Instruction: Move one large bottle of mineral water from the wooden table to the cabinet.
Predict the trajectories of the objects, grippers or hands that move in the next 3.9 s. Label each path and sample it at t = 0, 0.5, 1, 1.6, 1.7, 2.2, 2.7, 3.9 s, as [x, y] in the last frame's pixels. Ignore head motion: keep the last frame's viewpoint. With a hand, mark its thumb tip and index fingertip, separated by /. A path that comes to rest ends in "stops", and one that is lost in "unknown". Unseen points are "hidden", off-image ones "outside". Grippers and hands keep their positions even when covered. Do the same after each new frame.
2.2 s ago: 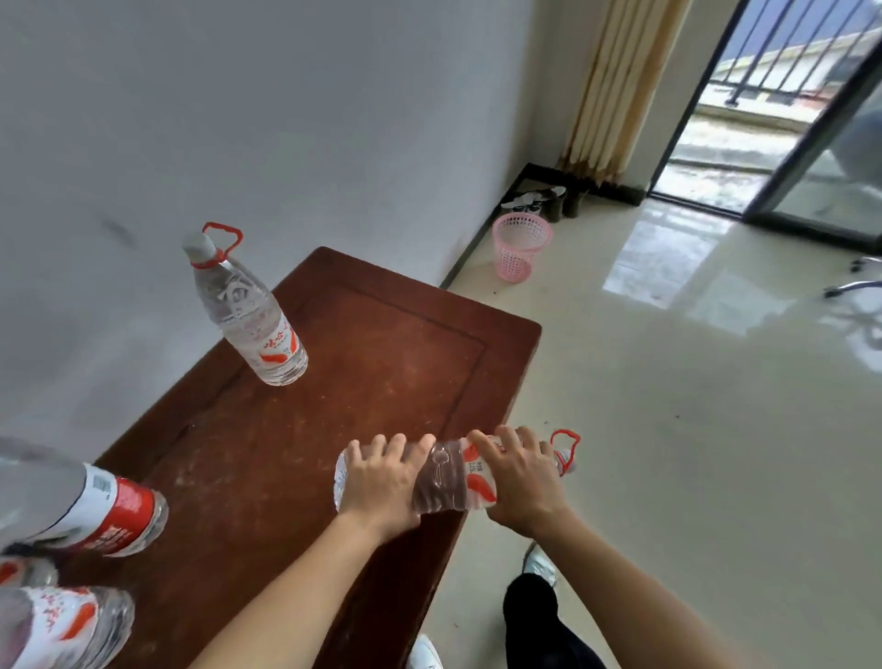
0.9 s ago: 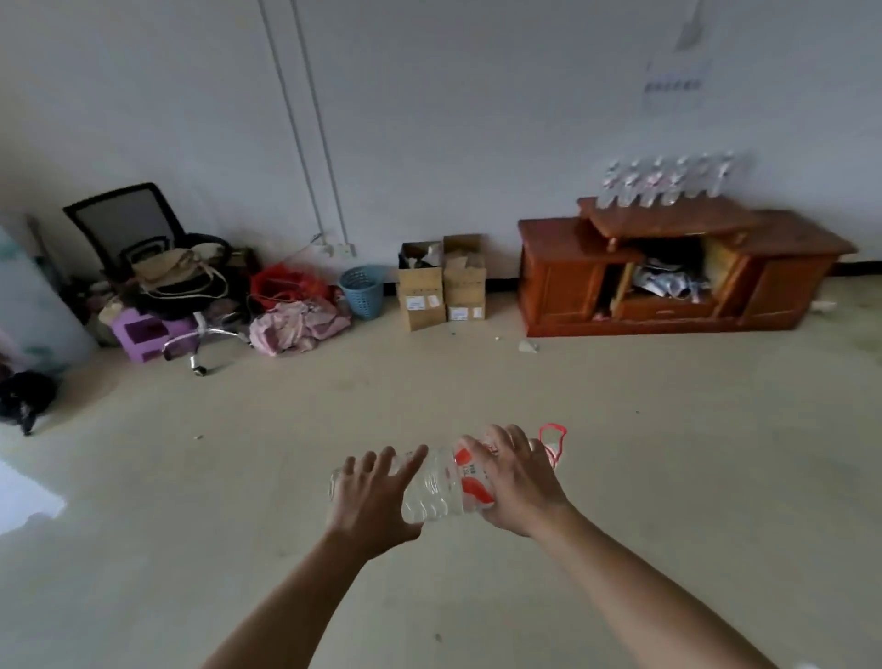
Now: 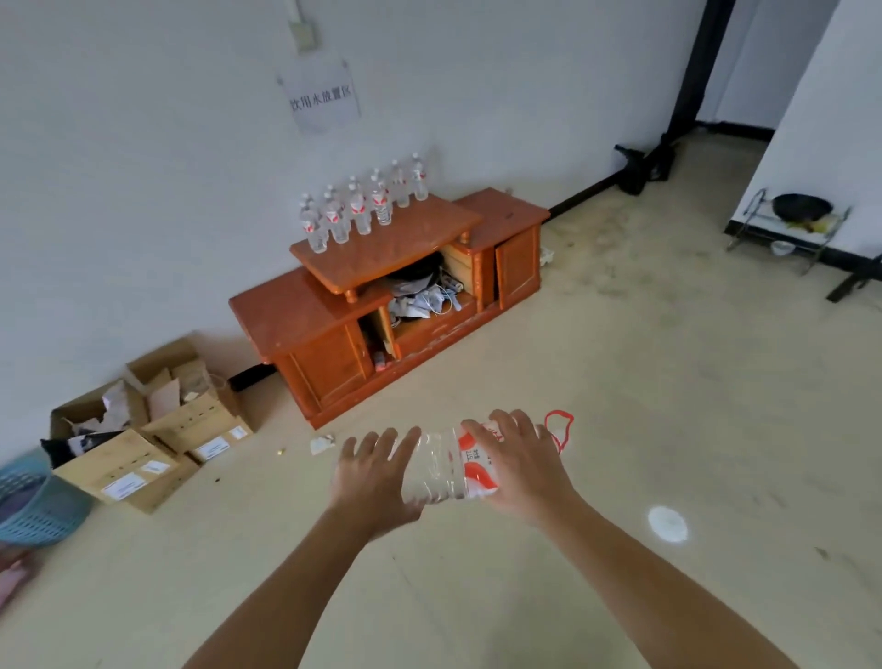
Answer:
large ribbed water bottle with white cap and red handle: [452, 465] [425, 289] [448, 189] [418, 152] [415, 150] [425, 154] [431, 171] [408, 162]
left hand: [430, 507]/[410, 432] [415, 300]/[405, 263] [441, 204]/[433, 174] [412, 167]/[400, 147] [410, 165]/[398, 146] [423, 161]/[406, 153] [431, 184]/[415, 181] [416, 179]/[399, 177]
right hand: [474, 496]/[474, 430] [439, 306]/[439, 271] [466, 208]/[464, 175] [434, 160]/[423, 137] [430, 157]/[418, 137] [439, 159]/[424, 144] [437, 168]/[419, 160] [402, 144]/[404, 144]

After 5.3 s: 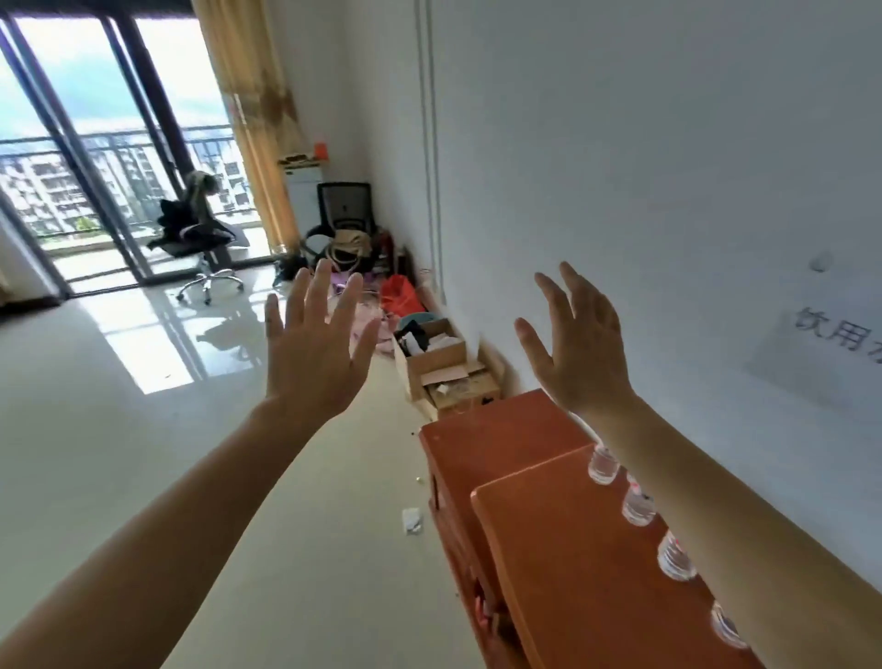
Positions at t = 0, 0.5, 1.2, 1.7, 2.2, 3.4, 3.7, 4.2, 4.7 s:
left hand: [367, 323]/[347, 283] outside outside outside outside outside outside outside outside
right hand: [521, 321]/[538, 281] outside/[8, 288] outside outside outside outside outside outside outside

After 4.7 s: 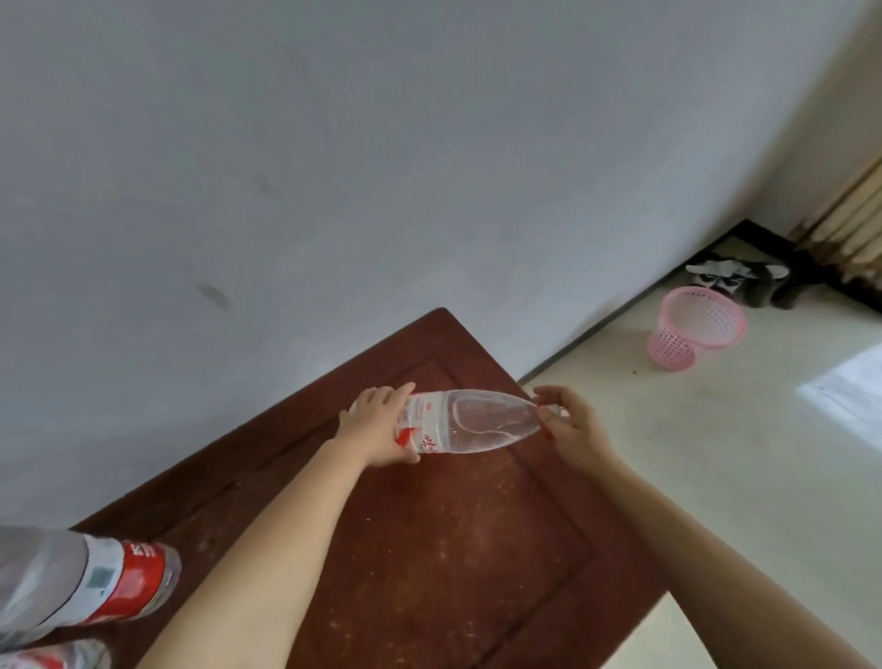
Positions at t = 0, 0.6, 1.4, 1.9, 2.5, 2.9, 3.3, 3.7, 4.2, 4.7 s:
large water bottle with white cap and red-white label: [455, 421] [459, 445] [465, 513] outside hidden hidden hidden hidden hidden hidden
left hand: [421, 459]/[410, 379] [416, 467]/[423, 396] [422, 569]/[420, 480] outside unknown
right hand: [539, 413]/[530, 396] [476, 473]/[475, 400] [484, 558]/[481, 483] outside unknown

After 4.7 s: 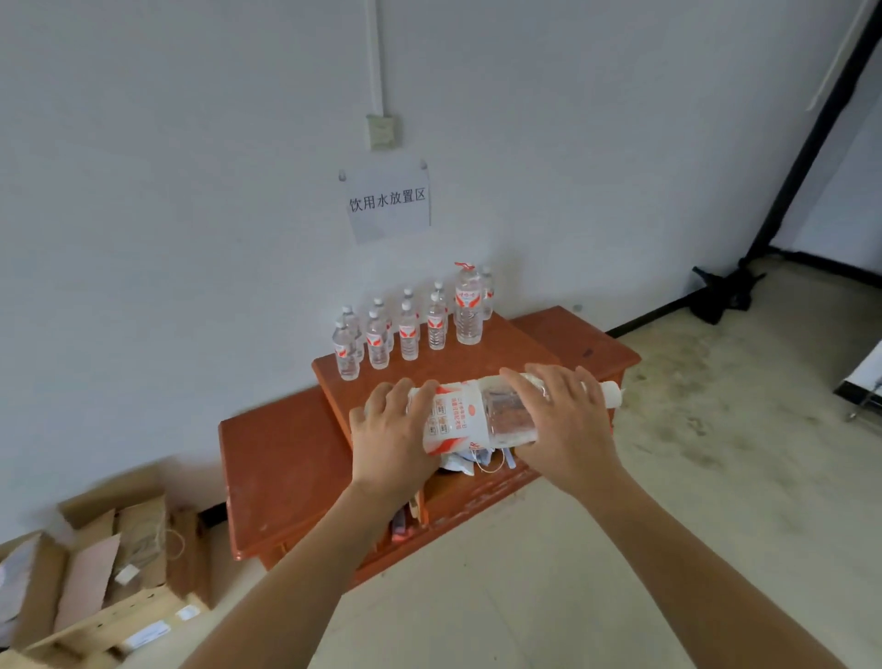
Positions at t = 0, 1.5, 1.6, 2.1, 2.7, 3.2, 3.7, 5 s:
large water bottle with white cap and red-white label: [485, 412] [392, 353] [388, 351] [370, 347] [377, 347] [377, 347] hidden hidden
left hand: [449, 460]/[427, 391] [368, 405]/[360, 394] [364, 412]/[359, 399] [355, 415]/[353, 401] [292, 296]/[269, 287] [196, 406]/[110, 416] unknown
right hand: [516, 451]/[512, 376] [392, 336]/[399, 321] [386, 334]/[391, 320] [356, 329]/[353, 315] [350, 285]/[354, 272] [257, 351]/[230, 327] unknown

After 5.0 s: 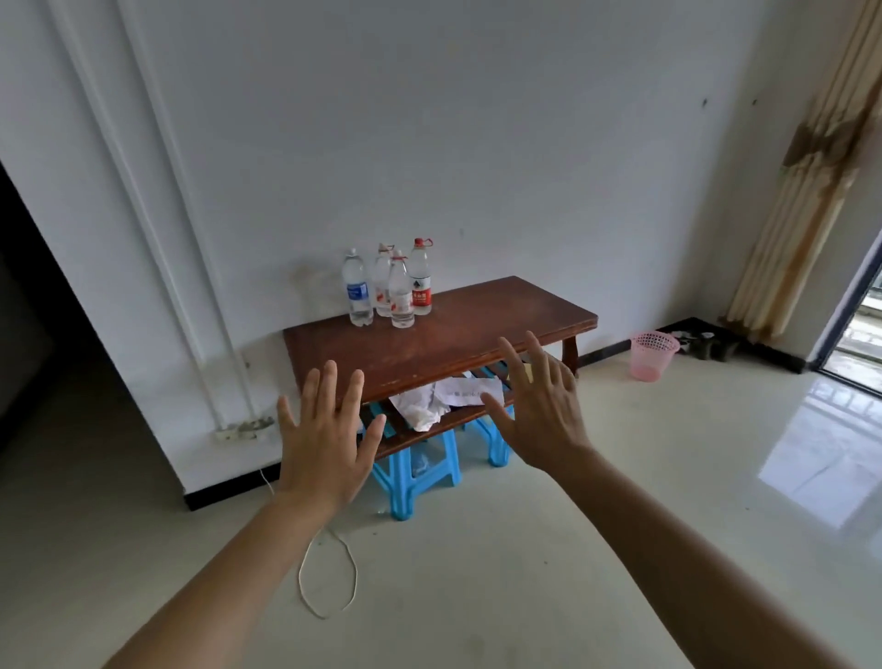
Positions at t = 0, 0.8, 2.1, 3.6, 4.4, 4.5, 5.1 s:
large Wahaha water bottle with white cap and red handle: [400, 291] [400, 291] [420, 286] [447, 331] [469, 362] [483, 361] [673, 486]
left hand: [379, 413]/[354, 376] [405, 287]/[387, 271] [417, 301]/[405, 289] [431, 328]/[431, 310] [437, 355]/[453, 336] [450, 352]/[468, 333] [602, 442]/[656, 415]
right hand: [484, 392]/[505, 343] [467, 281]/[480, 256] [425, 261]/[429, 260] [456, 329]/[459, 313] [468, 375]/[483, 350] [479, 377]/[497, 349] [633, 535]/[697, 472]

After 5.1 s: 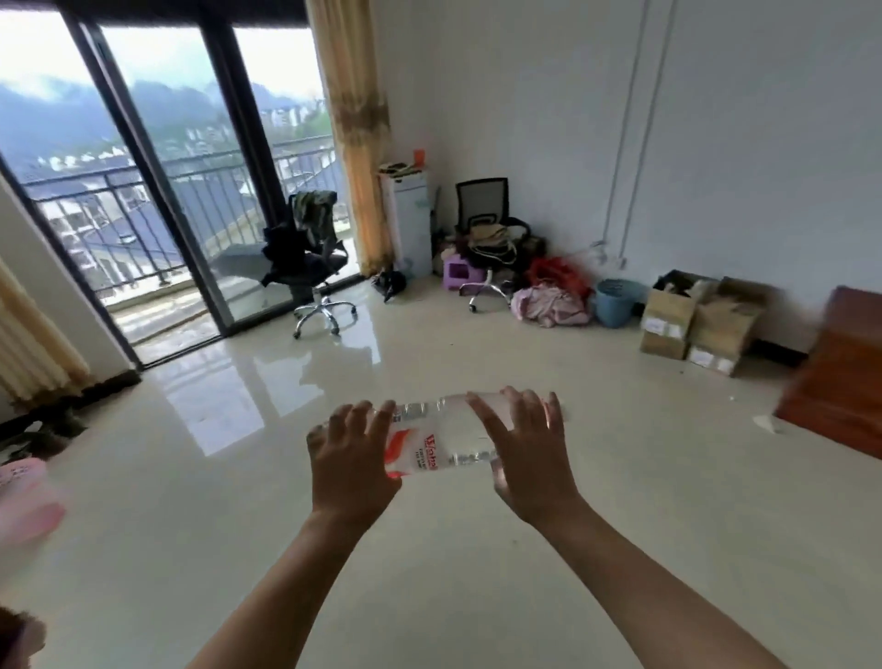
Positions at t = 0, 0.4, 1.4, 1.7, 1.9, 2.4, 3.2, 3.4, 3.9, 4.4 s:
large Wahaha water bottle with white cap and red handle: [444, 433] [698, 382] outside outside outside outside outside outside outside outside
left hand: [396, 486]/[387, 418] [642, 412]/[649, 351] outside outside outside outside outside outside outside outside
right hand: [504, 470]/[474, 395] [737, 432]/[744, 356] outside outside outside outside outside outside outside outside

